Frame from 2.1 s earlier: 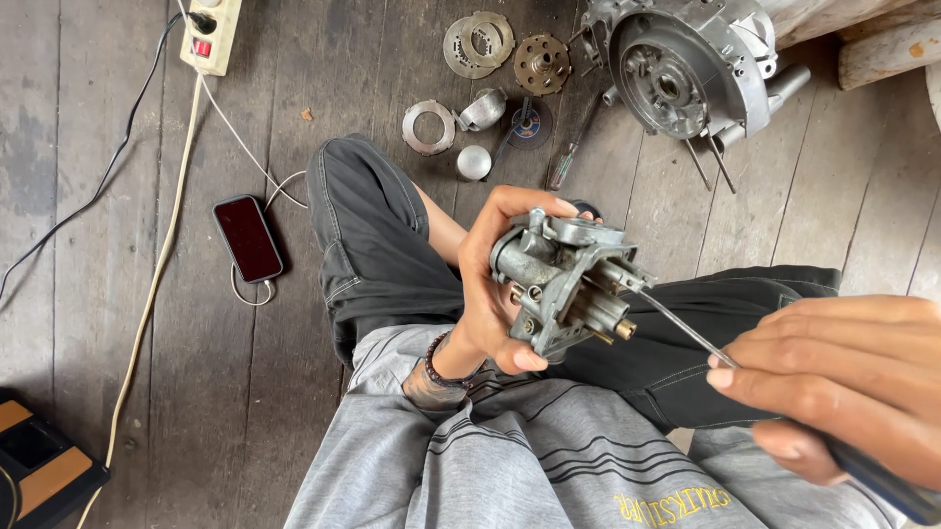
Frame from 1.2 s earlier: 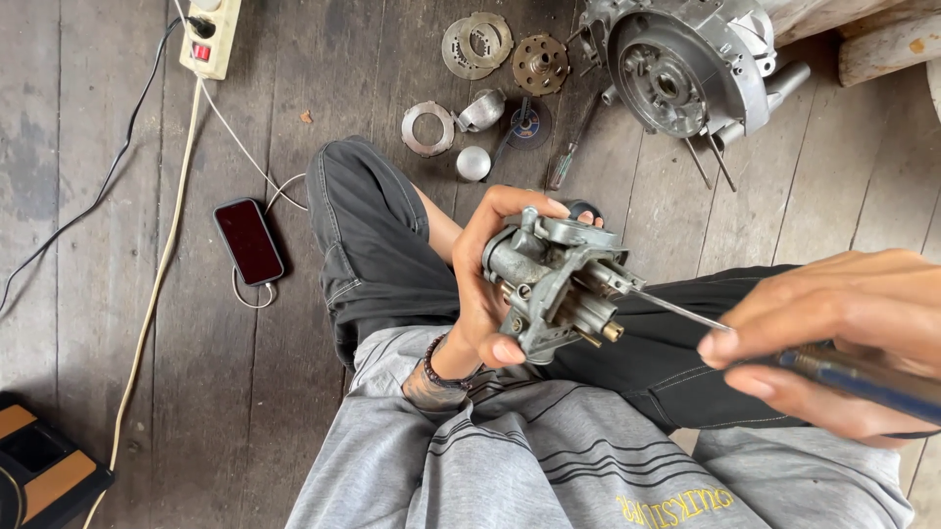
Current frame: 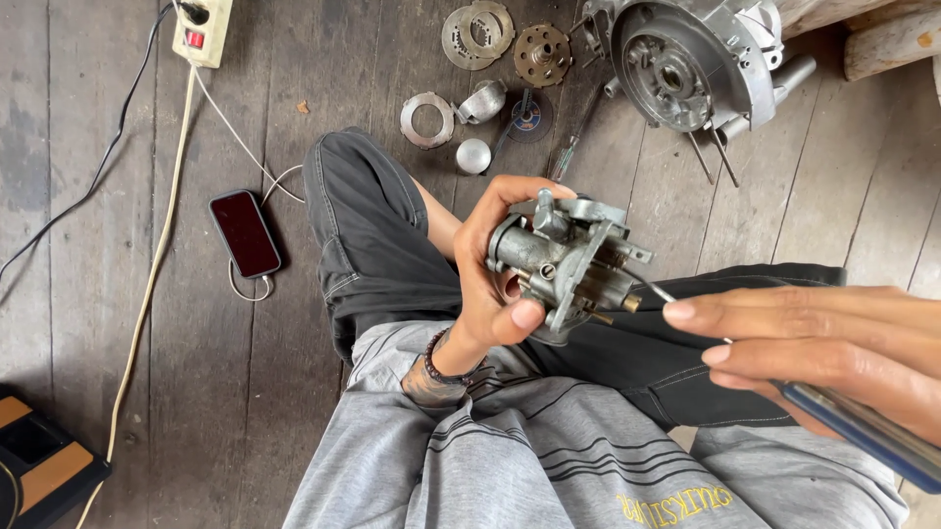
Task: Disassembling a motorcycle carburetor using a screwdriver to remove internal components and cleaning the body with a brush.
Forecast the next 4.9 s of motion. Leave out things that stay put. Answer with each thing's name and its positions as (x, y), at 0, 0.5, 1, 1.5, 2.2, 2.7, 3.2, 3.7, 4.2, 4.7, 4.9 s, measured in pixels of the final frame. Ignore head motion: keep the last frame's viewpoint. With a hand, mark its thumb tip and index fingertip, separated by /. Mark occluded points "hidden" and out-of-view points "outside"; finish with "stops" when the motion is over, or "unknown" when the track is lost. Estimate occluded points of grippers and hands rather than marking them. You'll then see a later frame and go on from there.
grey metal carburetor body: (562, 267) (563, 272) (547, 264) (542, 272) (548, 274) (552, 272) (548, 266) (546, 265) (555, 272) (538, 259) (473, 217)
blue-handled screwdriver: (794, 389) (802, 382) (776, 389) (770, 403) (783, 401) (776, 392) (801, 354) (784, 379) (781, 382) (897, 292) (787, 104)
left hand: (536, 305)/(560, 197) (508, 224)/(559, 206) (481, 209)/(543, 196) (484, 217)/(546, 213) (491, 218)/(550, 210) (486, 222)/(543, 202) (482, 215)/(539, 194) (480, 216)/(541, 198) (493, 220)/(552, 206) (480, 213)/(533, 192) (413, 226)/(431, 175)
right hand: (766, 421)/(701, 376) (708, 395)/(702, 353) (703, 410)/(686, 373) (702, 418)/(682, 387) (718, 411)/(686, 386) (695, 400)/(679, 372) (730, 375)/(715, 366) (734, 386)/(697, 391) (713, 396)/(692, 387) (834, 304)/(797, 287) (727, 123)/(729, 104)

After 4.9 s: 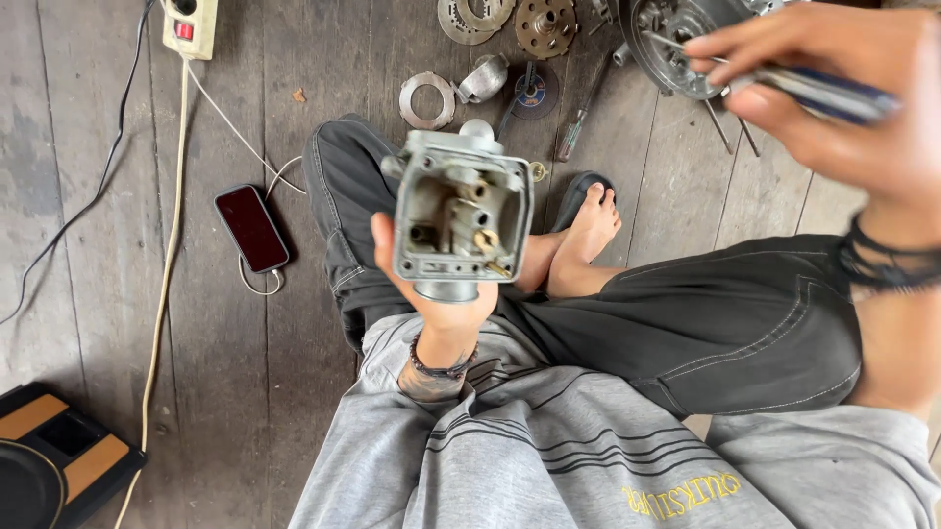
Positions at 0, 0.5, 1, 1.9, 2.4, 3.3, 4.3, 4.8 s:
grey metal carburetor body: (460, 213) (422, 174) (435, 135) (510, 165) (549, 244) (540, 257) (549, 244) (539, 235)
blue-handled screwdriver: (787, 81) hidden hidden (524, 136) stops
black cleaning brush: (510, 112) (510, 112) (510, 112) (621, 88) (748, 228) (759, 229) (685, 241) (685, 237)
left hand: (399, 226)/(413, 172) (364, 264)/(416, 163) (380, 190)/(432, 121) (473, 246)/(480, 112) (545, 315)/(523, 177) (513, 314)/(531, 191) (488, 304)/(558, 199) (491, 297)/(536, 193)
right hand: (727, 99)/(728, 78) (531, 155)/(533, 143) (505, 162)/(509, 145) (608, 111)/(604, 107) (701, 223)/(745, 223) (692, 222)/(725, 207) (627, 251)/(643, 231) (650, 240)/(663, 235)

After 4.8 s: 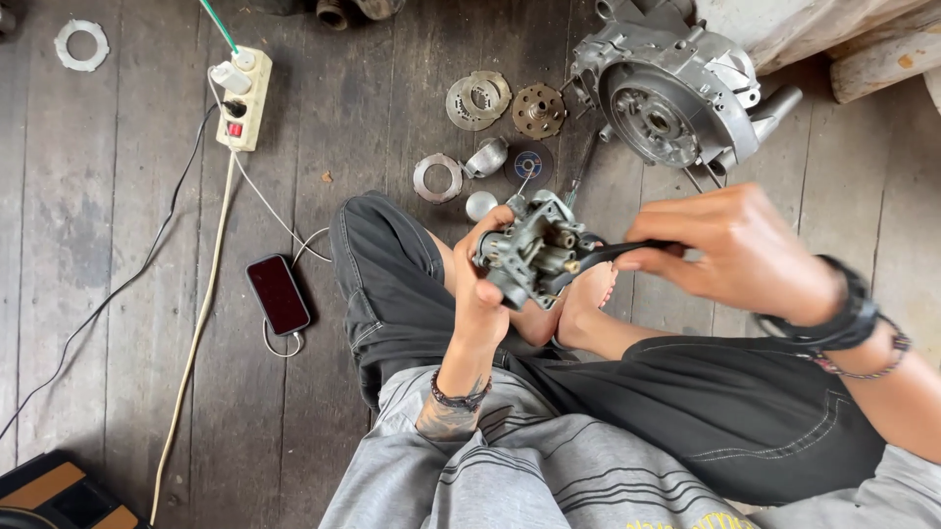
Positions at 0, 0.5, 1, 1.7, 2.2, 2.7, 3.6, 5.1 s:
grey metal carburetor body: (532, 251) (561, 274) (535, 253) (548, 266) (535, 270) (528, 260) (529, 278) (514, 273)
black cleaning brush: (654, 244) (697, 235) (796, 163) (742, 215) (695, 232) (721, 170) (712, 188) (684, 237)
left hand: (490, 298)/(531, 223) (560, 321)/(557, 231) (566, 311)/(521, 217) (557, 326)/(543, 220) (539, 332)/(525, 221) (529, 313)/(526, 217) (511, 329)/(532, 230) (552, 337)/(500, 222)
right hand: (632, 259)/(643, 253) (629, 248)/(677, 248) (637, 174)/(696, 192) (613, 224)/(672, 231) (619, 249)/(671, 223) (608, 205)/(672, 194) (602, 210)/(669, 196) (617, 249)/(684, 246)

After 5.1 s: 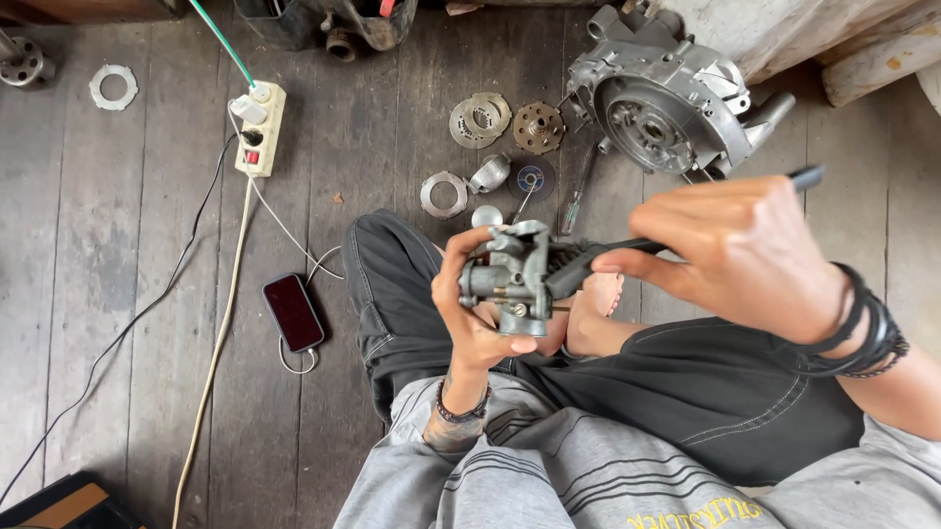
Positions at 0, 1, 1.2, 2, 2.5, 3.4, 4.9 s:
grey metal carburetor body: (512, 279) (494, 298) (504, 296) (517, 327) (508, 319) (506, 316) (522, 311)
black cleaning brush: (669, 238) (699, 200) (676, 226) (692, 205) (629, 294) (624, 288) (729, 228)
left hand: (550, 339)/(497, 232) (425, 374)/(494, 242) (429, 361)/(509, 243) (446, 389)/(533, 273) (456, 411)/(512, 262) (467, 405)/(504, 260) (426, 311)/(542, 267)
right hand: (607, 253)/(670, 247) (670, 214)/(673, 190) (639, 264)/(634, 234) (608, 264)/(649, 232) (599, 304)/(594, 289) (606, 299)/(600, 283) (628, 251)/(660, 253)

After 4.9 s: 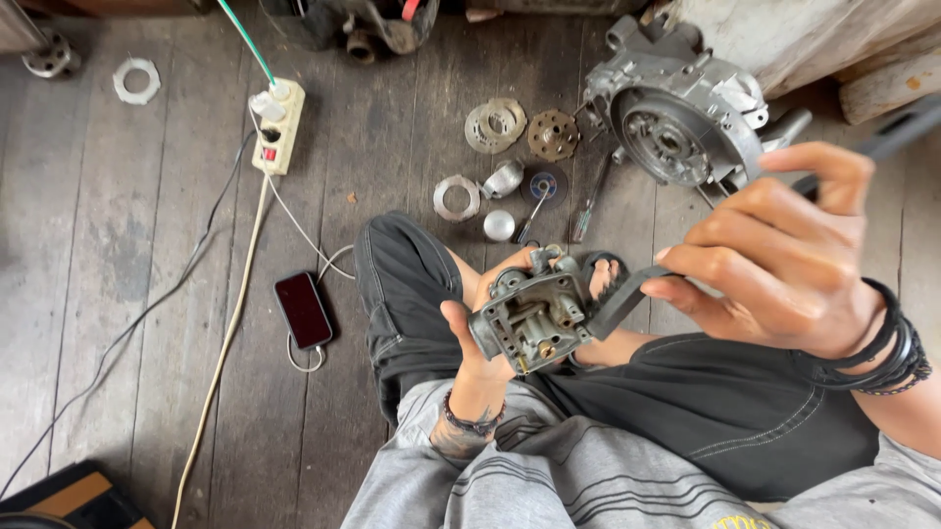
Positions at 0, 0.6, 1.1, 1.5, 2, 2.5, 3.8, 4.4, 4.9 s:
grey metal carburetor body: (532, 313) (526, 302) (533, 304) (519, 300) (519, 297) (533, 304) (522, 302) stops
black cleaning brush: (743, 235) (658, 301) stops
left hand: (438, 311)/(553, 270) (468, 369)/(530, 248) (475, 373)/(541, 256) (454, 374)/(534, 252) (458, 365)/(532, 246) (467, 369)/(543, 248) (452, 371)/(530, 249) (458, 361)/(530, 244) (462, 370)/(532, 249)
right hand: (640, 256)/(672, 258) (629, 321)/(625, 290) (636, 313)/(645, 297) (633, 318)/(628, 296) (634, 309)/(640, 293) (636, 305)/(645, 290) (632, 305)/(644, 291) (641, 301)/(653, 291) (640, 306)/(654, 297)

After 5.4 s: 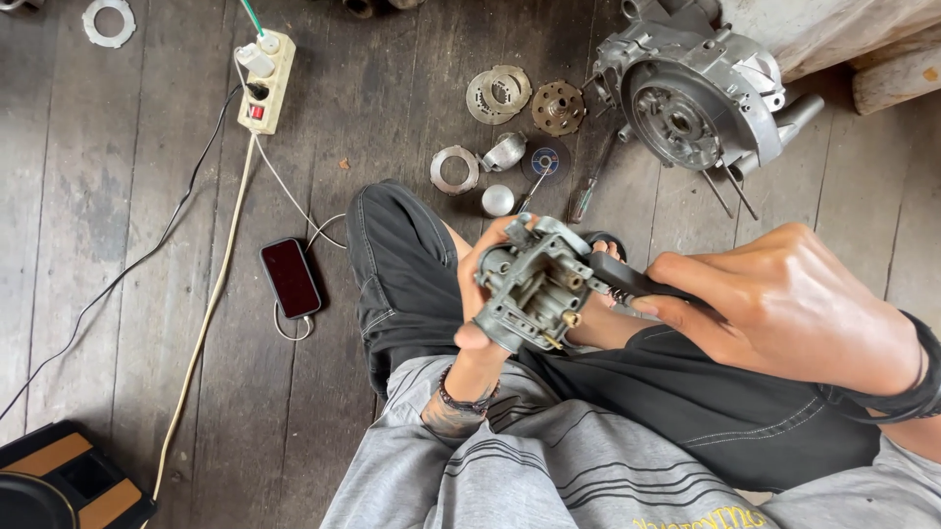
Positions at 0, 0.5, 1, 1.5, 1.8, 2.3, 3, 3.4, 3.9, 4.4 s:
grey metal carburetor body: (534, 284) (545, 285) (559, 294) (559, 291) (525, 272) (563, 293) (559, 290) (564, 286) (561, 285) (552, 271)
black cleaning brush: (676, 295) (677, 288) (683, 285) (686, 285) (672, 289) (740, 213) (752, 222) (718, 240) (738, 210) (745, 206)
left hand: (460, 360)/(541, 227) (489, 358)/(557, 231) (499, 361)/(564, 235) (507, 357)/(558, 231) (452, 338)/(536, 223) (504, 349)/(577, 234) (515, 357)/(567, 233) (554, 357)/(566, 231) (541, 356)/(562, 227) (551, 340)/(547, 218)
right hand: (660, 298)/(676, 291) (665, 288)/(680, 281) (663, 286)/(682, 281) (662, 283)/(680, 279) (659, 291)/(680, 284) (656, 236)/(686, 211) (668, 254)/(706, 223) (612, 289)/(661, 257) (615, 267)/(672, 233) (617, 220)/(696, 203)

